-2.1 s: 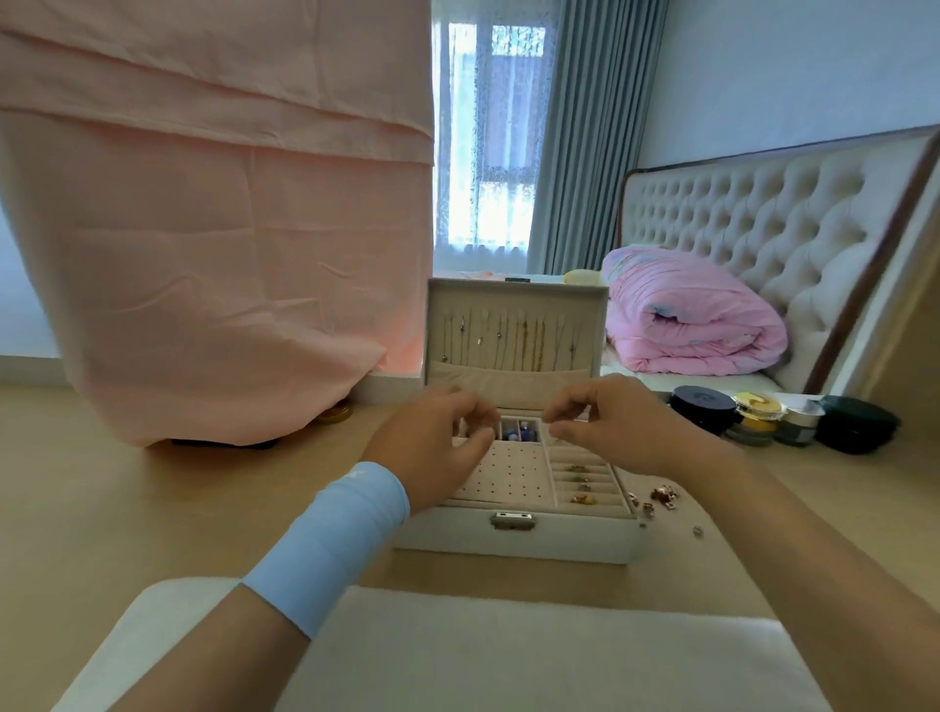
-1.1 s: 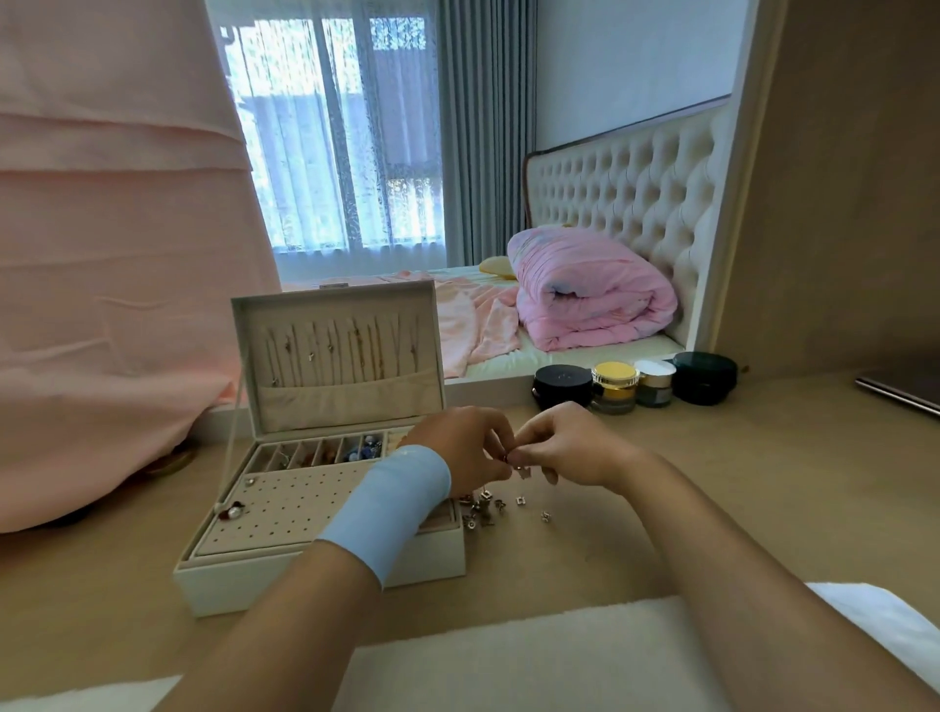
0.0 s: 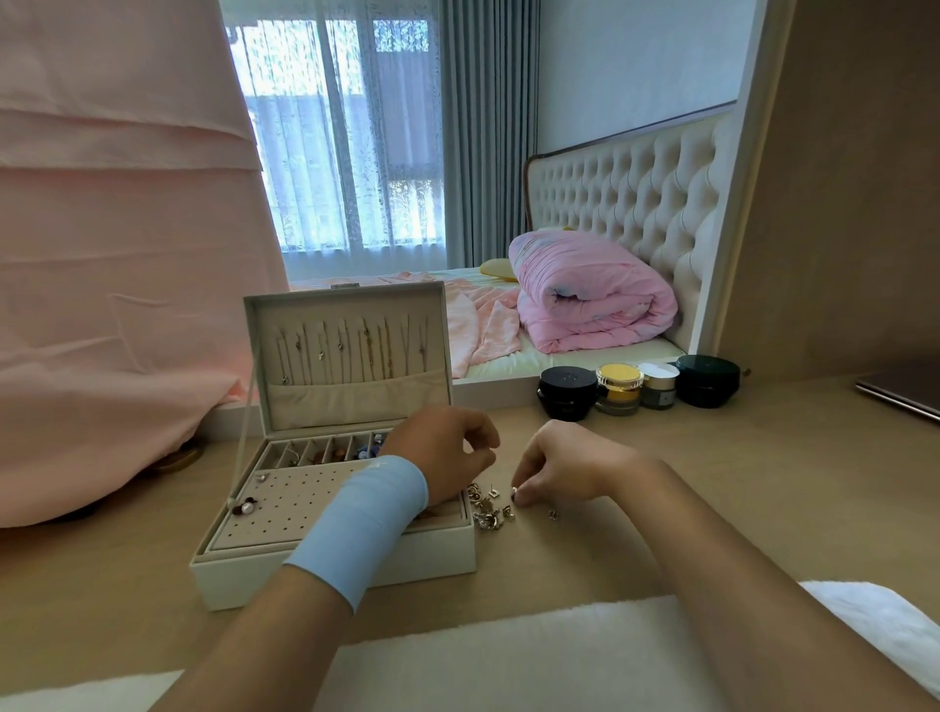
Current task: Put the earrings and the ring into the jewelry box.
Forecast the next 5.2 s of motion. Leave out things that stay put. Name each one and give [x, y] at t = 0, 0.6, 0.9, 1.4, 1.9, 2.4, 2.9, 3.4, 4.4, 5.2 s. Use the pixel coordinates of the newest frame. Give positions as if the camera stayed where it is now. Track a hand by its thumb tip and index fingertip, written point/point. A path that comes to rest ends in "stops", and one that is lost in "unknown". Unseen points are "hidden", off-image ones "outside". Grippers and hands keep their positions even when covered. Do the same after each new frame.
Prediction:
red and pearl earring: hidden hidden hidden hidden [229, 465] [235, 467] [228, 438] [238, 435] [267, 432] [282, 420]
gold stud earring: [479, 492] [479, 492] [477, 493] hidden hidden hidden [273, 491] [265, 494] stops
left hand: [492, 449]/[498, 443] [477, 434]/[480, 434] [451, 433]/[449, 434] [308, 433]/[316, 447] [209, 475]/[215, 465] [223, 480]/[215, 459] [218, 446]/[217, 429] [225, 442]/[225, 428] [251, 447]/[253, 424] [265, 428]/[276, 409]
right hand: [512, 496]/[509, 490] [492, 477]/[477, 475] [482, 498]/[478, 493] [408, 418]/[406, 417] [271, 454]/[259, 440] [293, 447]/[269, 432] [269, 487]/[266, 473] [281, 437]/[285, 439] [281, 430]/[264, 432] [277, 422]/[266, 411]

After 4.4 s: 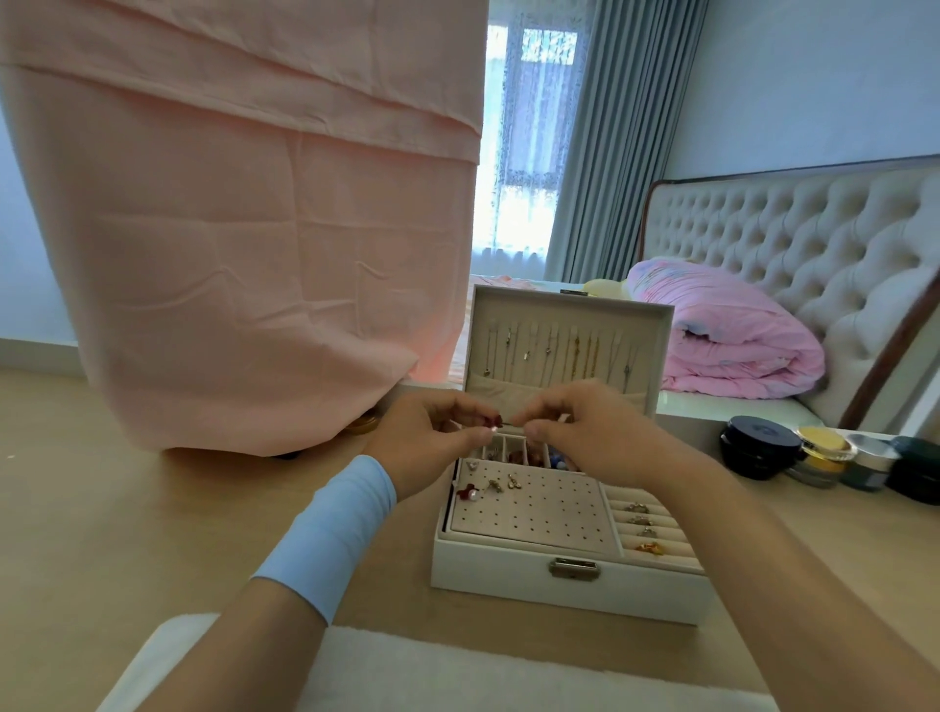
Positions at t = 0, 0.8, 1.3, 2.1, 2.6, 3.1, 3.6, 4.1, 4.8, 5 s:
red and pearl earring: [493, 423] [519, 416] [516, 411] [500, 450] [483, 511] stops
gold stud earring: [493, 486] [493, 486] [493, 486] [493, 486] [493, 486] [493, 486] [511, 482] [515, 438] [499, 458] [501, 467]
left hand: [491, 436]/[498, 414] [509, 421]/[524, 404] [505, 414]/[517, 417] [493, 436]/[500, 447] [478, 493]/[495, 481] [477, 485]/[487, 484] [504, 470]/[516, 473] [511, 433]/[512, 439] [488, 456]/[498, 457] [491, 456]/[499, 451]
right hand: [519, 426]/[505, 424] [530, 419]/[522, 405] [518, 420]/[510, 394] [506, 459]/[499, 452] [485, 510]/[471, 503] [508, 472]/[489, 461] [522, 478]/[509, 471] [512, 435]/[504, 428] [507, 451]/[504, 455] [507, 462]/[499, 467]

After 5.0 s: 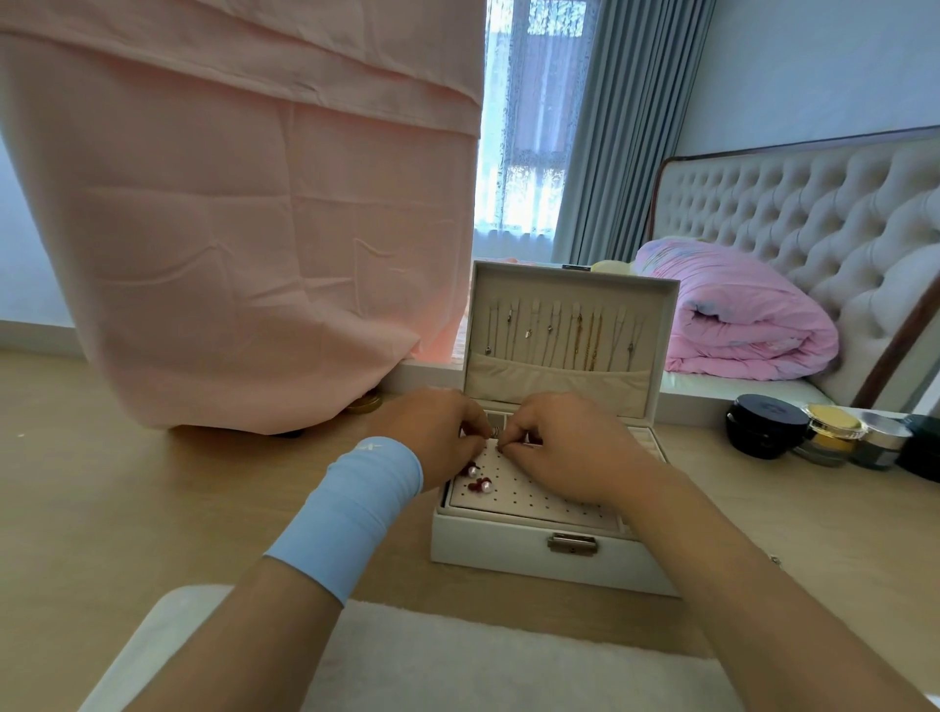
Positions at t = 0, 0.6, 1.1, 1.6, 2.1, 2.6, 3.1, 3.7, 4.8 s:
small dark red and gold earring: [527, 459] [528, 459] [524, 421] [520, 398] [520, 391] [519, 396] [508, 466] [514, 476] hidden
left hand: [487, 433]/[495, 429] [496, 436]/[509, 431] [520, 426]/[525, 402] [517, 396]/[516, 395] [515, 390]/[526, 378] [518, 402]/[517, 408] [497, 458]/[508, 458] [499, 458]/[510, 459] [616, 450]/[623, 447]
right hand: [502, 439]/[495, 445] [523, 457]/[515, 450] [519, 422]/[523, 411] [521, 406]/[518, 400] [523, 397]/[518, 360] [522, 400]/[518, 393] [511, 468]/[512, 470] [517, 475]/[518, 479] [684, 469]/[675, 471]

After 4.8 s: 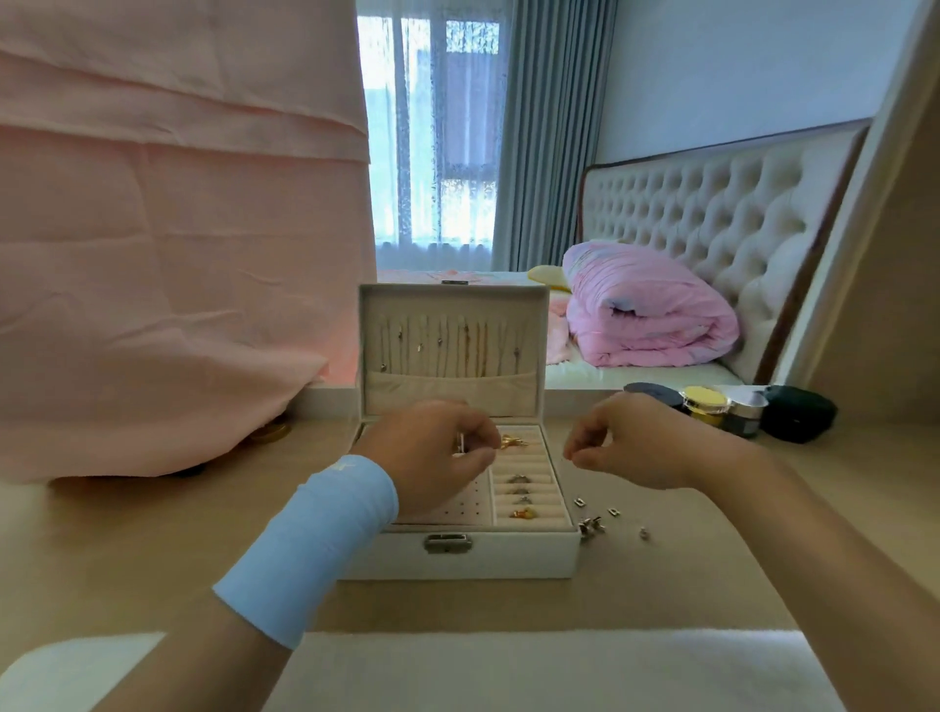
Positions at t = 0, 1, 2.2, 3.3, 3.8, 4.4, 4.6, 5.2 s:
silver square earring: [614, 512] [613, 446] hidden [467, 388] [464, 388] [462, 451] stops
silver square earring: [579, 504] [579, 504] [528, 433] [460, 493] [460, 493] [461, 491] [461, 490] [470, 487]
left hand: [498, 447]/[506, 443] [631, 460]/[618, 445] [478, 412]/[487, 403] [460, 387]/[467, 382] [459, 384]/[465, 381] [468, 480]/[471, 472] [467, 480]/[471, 473] [474, 485]/[481, 481]
right hand: [571, 457]/[562, 460] [614, 449]/[605, 460] [531, 430]/[530, 434] [471, 392]/[465, 388] [465, 397]/[464, 384] [462, 446]/[459, 443] [459, 440]/[463, 437] [474, 433]/[465, 440]

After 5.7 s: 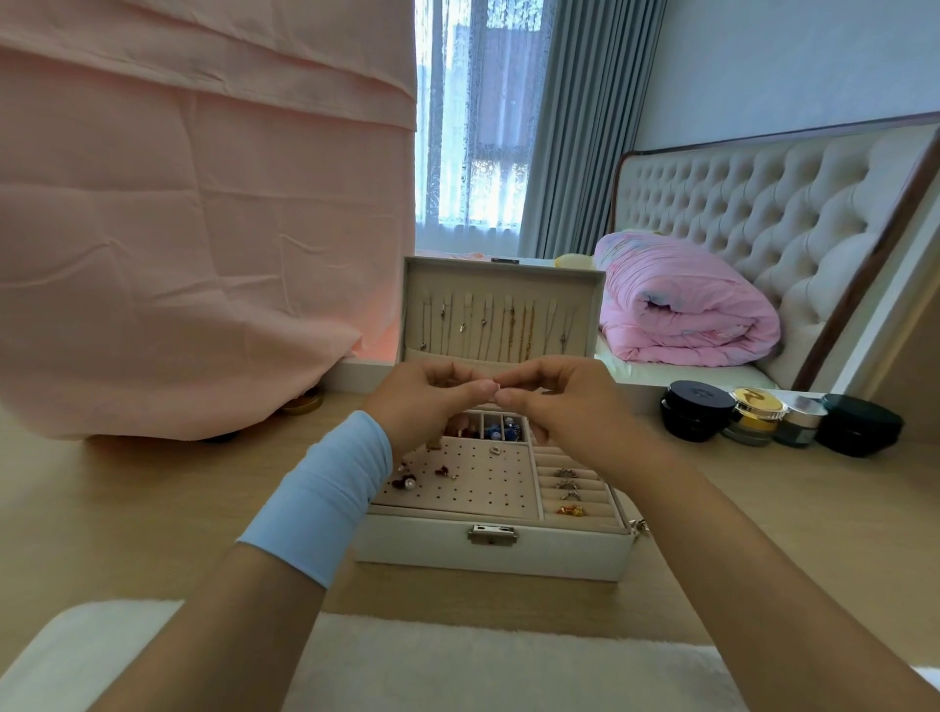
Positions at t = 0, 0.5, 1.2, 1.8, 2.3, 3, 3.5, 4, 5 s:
silver square earring: [496, 389] [499, 391] [498, 447] [507, 459] hidden hidden hidden hidden [513, 459]
small metallic earring: hidden hidden hidden hidden hidden [630, 458] [601, 437] [583, 441] [511, 489]
silver ring: hidden hidden hidden hidden hidden [614, 495] [614, 495] [627, 472] [464, 399]
left hand: [492, 386]/[491, 387] [498, 388]/[503, 389] [490, 443]/[500, 441] [491, 443]/[504, 444] [590, 447]/[597, 447] [653, 465]/[653, 449] [615, 439]/[621, 434] [597, 444]/[606, 437] [461, 400]/[467, 381]
right hand: [499, 395]/[495, 384] [496, 391]/[497, 381] [499, 441]/[502, 444] [521, 443]/[499, 453] [648, 513]/[625, 492] [645, 450]/[642, 465] [599, 494]/[593, 468] [621, 471]/[617, 463] [476, 394]/[464, 379]

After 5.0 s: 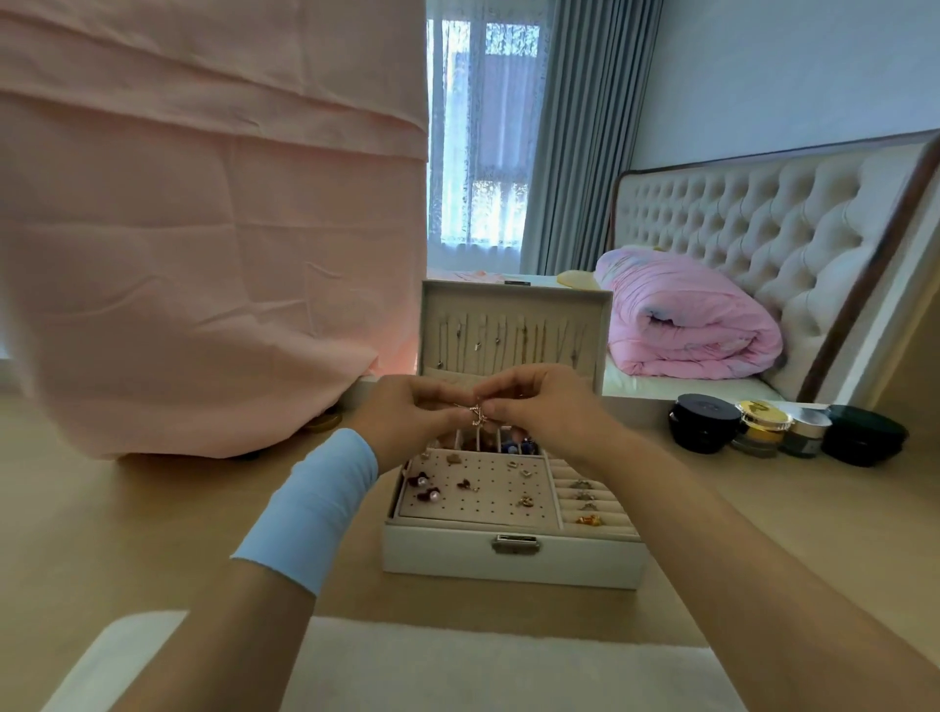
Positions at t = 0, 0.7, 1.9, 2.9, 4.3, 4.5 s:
small metallic earring: [524, 501] [524, 501] [524, 501] [508, 460] [476, 449] [471, 482]
silver ring: [477, 415] [440, 398] [452, 426] hidden hidden hidden
left hand: [474, 416]/[479, 398] [442, 392]/[447, 385] [445, 401]/[453, 399] [506, 454]/[506, 436] [468, 446]/[472, 448] [469, 473]/[476, 473]
right hand: [488, 410]/[476, 396] [439, 404]/[433, 407] [455, 426]/[450, 432] [503, 437]/[512, 459] [481, 453]/[473, 449] [469, 489]/[470, 487]

